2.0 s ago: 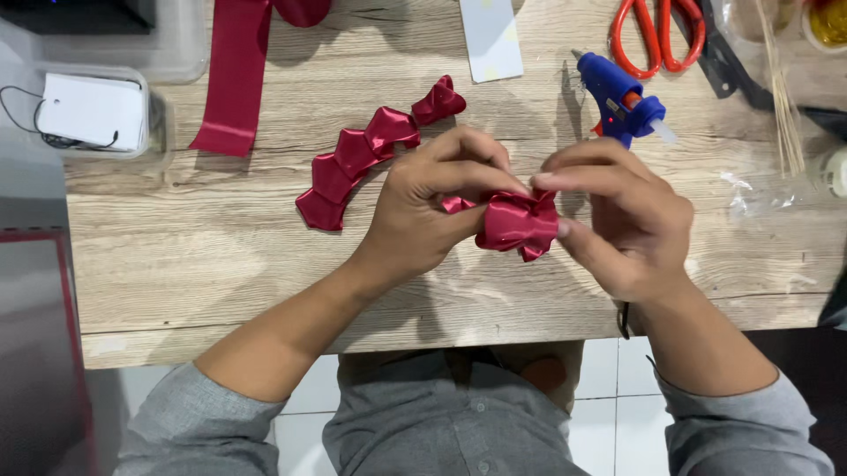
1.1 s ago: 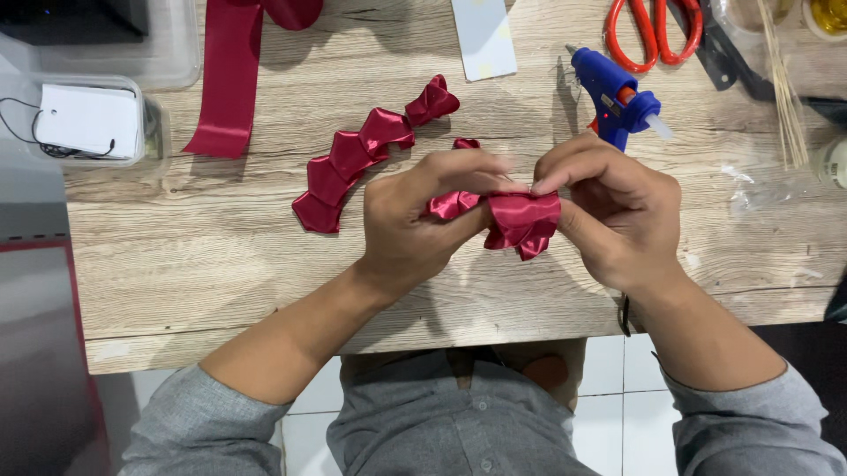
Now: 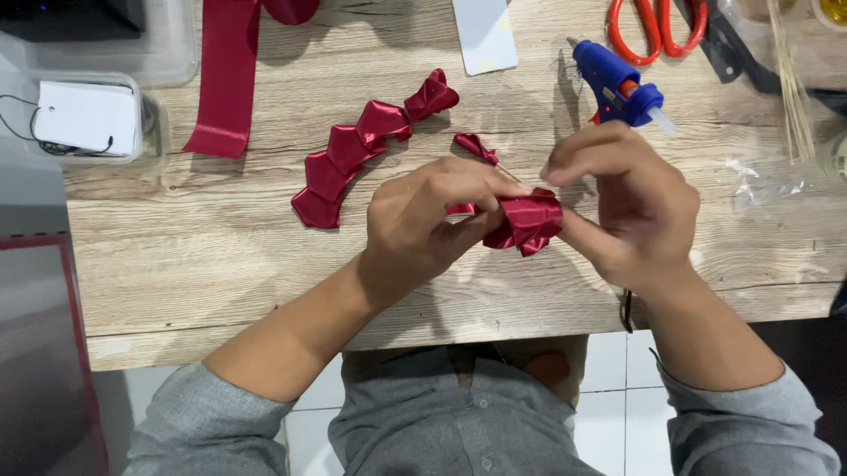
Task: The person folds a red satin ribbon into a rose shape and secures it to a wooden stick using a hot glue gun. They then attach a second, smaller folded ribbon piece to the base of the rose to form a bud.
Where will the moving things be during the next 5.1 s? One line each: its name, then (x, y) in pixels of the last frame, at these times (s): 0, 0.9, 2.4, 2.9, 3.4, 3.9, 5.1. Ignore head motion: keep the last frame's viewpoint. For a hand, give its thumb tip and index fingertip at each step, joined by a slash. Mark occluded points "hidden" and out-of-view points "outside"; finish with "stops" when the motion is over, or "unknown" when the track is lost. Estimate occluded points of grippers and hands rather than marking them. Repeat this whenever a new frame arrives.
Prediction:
small red satin rose: (527, 218) (524, 195) (516, 181) (505, 179) (506, 193) (512, 191) (444, 93)
left hand: (511, 216)/(492, 203) (492, 179)/(527, 143) (515, 200)/(522, 138) (513, 198)/(520, 148) (487, 181)/(524, 157) (505, 173)/(509, 128) (428, 82)/(430, 71)
right hand: (537, 203)/(555, 178) (536, 181)/(552, 151) (514, 185)/(527, 162) (523, 180)/(534, 157) (528, 178)/(535, 154) (539, 174)/(545, 161) (553, 193)/(531, 185)

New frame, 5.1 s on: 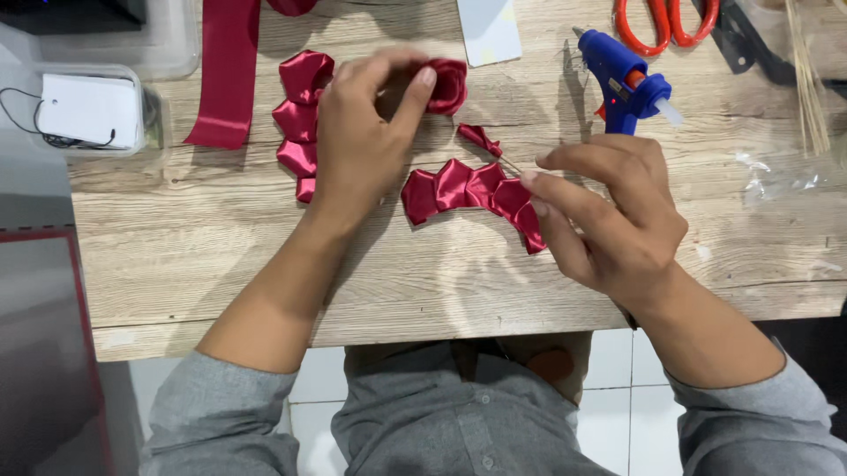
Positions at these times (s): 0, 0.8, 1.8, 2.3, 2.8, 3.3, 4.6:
blue hot glue gun: (622, 79) (622, 79) (610, 93) (669, 63) (620, 143) (606, 140) (588, 94)
small red satin rose: (443, 86) (428, 70) (408, 60) stops
red satin four-petal strip: (298, 124) (298, 124) (288, 148) (315, 154) (390, 141) (404, 147) (432, 201)
left hand: (428, 74)/(430, 63) (439, 117)/outside (334, 109)/(293, 59) (417, 126)/(405, 86) (466, 153)/(417, 104) (472, 166)/(425, 113) (473, 157)/(471, 84)
right hand: (554, 187)/(531, 179) (833, 68)/(812, 42) (612, 168)/(604, 123) (640, 95)/(614, 90) (583, 165)/(597, 142) (565, 162)/(585, 148) (484, 215)/(452, 228)

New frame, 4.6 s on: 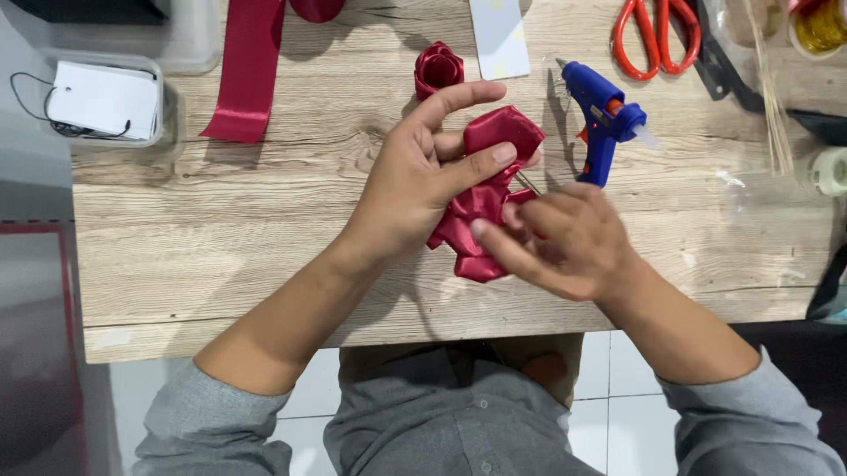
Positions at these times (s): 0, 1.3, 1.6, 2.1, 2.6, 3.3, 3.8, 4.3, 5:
red satin four-petal strip: (487, 189) (507, 174) (506, 173) (520, 179) (532, 185) (558, 223) (531, 206) (547, 189) (544, 190)
left hand: (509, 155)/(503, 91) (522, 161)/(510, 122) (513, 158)/(509, 127) (518, 178)/(520, 136) (530, 180)/(531, 150) (541, 204)/(547, 186) (528, 183)/(535, 173) (538, 178)/(533, 161) (539, 191)/(523, 142)
right hand: (505, 215)/(478, 224) (514, 232)/(515, 195) (526, 227)/(526, 202) (548, 204)/(546, 191) (562, 198)/(560, 187) (604, 251)/(590, 190) (556, 206)/(551, 167) (554, 167)/(557, 169) (554, 172)/(558, 173)

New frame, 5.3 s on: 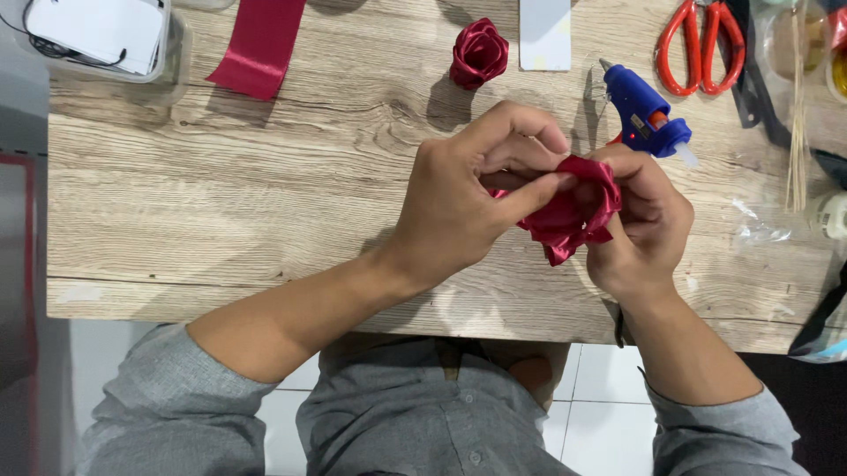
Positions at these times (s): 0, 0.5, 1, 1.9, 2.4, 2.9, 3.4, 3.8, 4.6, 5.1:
small red satin rose: (479, 53) (479, 53) (479, 53) (479, 53) (479, 53) (479, 53) (479, 53) (482, 30) (495, 150) (492, 137)
red satin four-petal strip: (576, 201) (570, 201) (573, 189) (580, 196) (588, 174) (593, 161) (536, 160) (505, 154) (507, 165) (515, 148)
left hand: (569, 185)/(561, 153) (569, 182)/(565, 146) (596, 219)/(583, 151) (593, 211)/(580, 221) (585, 177)/(589, 182) (587, 177)/(583, 185) (514, 95)/(530, 17) (510, 68)/outside (518, 194)/(551, 118) (510, 151)/(540, 104)
right hand: (590, 187)/(589, 177) (591, 183)/(589, 170) (608, 192)/(617, 185) (589, 215)/(603, 254) (631, 210)/(595, 189) (575, 201)/(584, 190) (546, 182)/(559, 174) (524, 181)/(537, 150) (546, 176)/(558, 167) (547, 177)/(561, 171)

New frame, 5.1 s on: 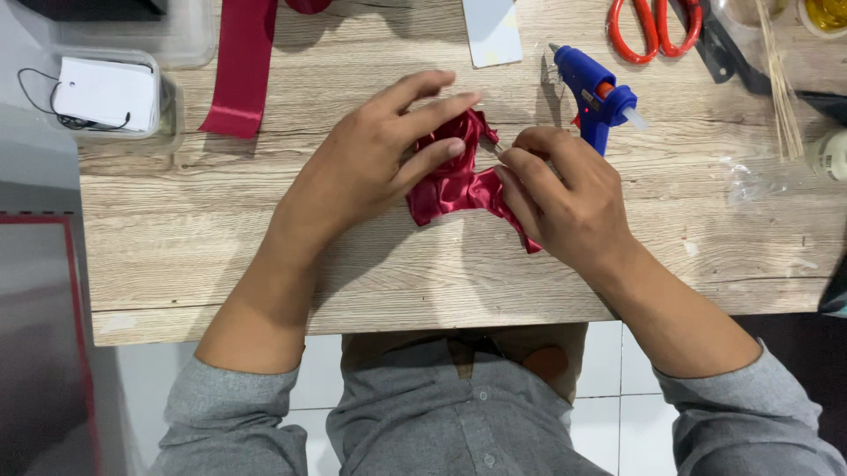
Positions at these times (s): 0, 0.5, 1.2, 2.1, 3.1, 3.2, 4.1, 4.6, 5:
blue hot glue gun: (594, 94) (594, 94) (594, 94) (594, 94) (605, 88) (634, 82) (625, 120) (630, 82) (599, 89)
small red satin rose: (443, 135) (432, 121) (428, 93) (402, 83) (412, 86) stops
red satin four-petal strip: (457, 140) (439, 129) (433, 104) (404, 96) (385, 77) stops
red satin five-petal strip: (476, 190) (476, 190) (476, 190) (476, 190) (495, 163) (452, 143) (442, 137) (445, 126) (449, 147)
left hand: (457, 144)/(478, 96) (435, 117)/(445, 74) (437, 121)/(438, 42) (404, 60)/(395, 19) (510, 170)/(506, 158) (482, 130)/(478, 92) (461, 122)/(476, 90) (470, 111)/(469, 78) (477, 121)/(477, 81)
right hand: (498, 163)/(508, 154) (496, 163)/(505, 158) (499, 162)/(508, 155) (489, 173)/(498, 160) (581, 118)/(578, 111) (596, 114)/(599, 99) (594, 135)/(603, 145) (589, 97)/(604, 116) (554, 171)/(580, 157)

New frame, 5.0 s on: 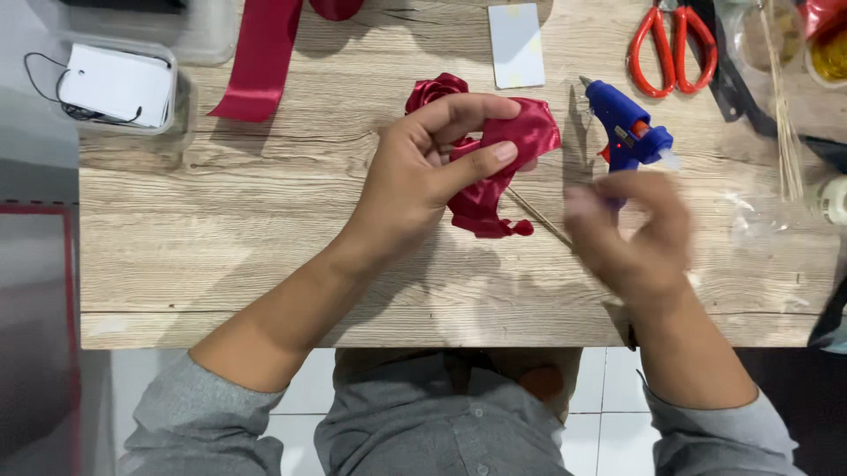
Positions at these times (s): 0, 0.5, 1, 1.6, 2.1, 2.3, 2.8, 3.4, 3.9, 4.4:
red satin five-petal strip: (490, 178) (507, 210) (544, 197) (541, 186) (531, 199) (530, 206) (532, 214) (532, 218) (549, 261) (559, 250)
left hand: (513, 151)/(516, 112) (508, 147)/(478, 106) (528, 156)/(510, 106) (508, 146)/(510, 121) (510, 156)/(510, 137) (518, 173)/(523, 143) (532, 196)/(533, 169) (529, 196)/(539, 181) (553, 234)/(571, 218) (562, 234)/(557, 193)
right hand: (574, 199)/(602, 188) (570, 217)/(554, 223) (604, 174)/(631, 177) (611, 164)/(629, 161) (568, 168)/(563, 165) (563, 173)/(557, 166) (563, 174)/(560, 176) (558, 184)/(550, 191) (571, 234)/(589, 206) (579, 232)/(587, 221)

